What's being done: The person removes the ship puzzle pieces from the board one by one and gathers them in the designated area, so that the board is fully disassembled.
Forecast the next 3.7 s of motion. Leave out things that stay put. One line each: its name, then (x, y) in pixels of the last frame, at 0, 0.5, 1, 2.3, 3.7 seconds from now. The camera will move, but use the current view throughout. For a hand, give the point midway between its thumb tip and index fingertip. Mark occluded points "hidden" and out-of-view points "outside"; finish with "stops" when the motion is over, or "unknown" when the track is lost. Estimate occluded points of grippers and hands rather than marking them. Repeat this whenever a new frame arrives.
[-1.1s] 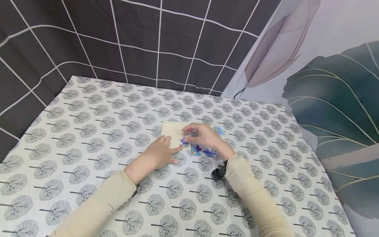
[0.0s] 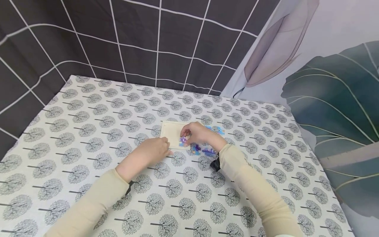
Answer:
purple and blue puzzle piece: (184, 142) (184, 141) (189, 135) (217, 146) (223, 151)
right hand: (185, 142) (184, 144) (191, 136) (219, 148) (225, 152)

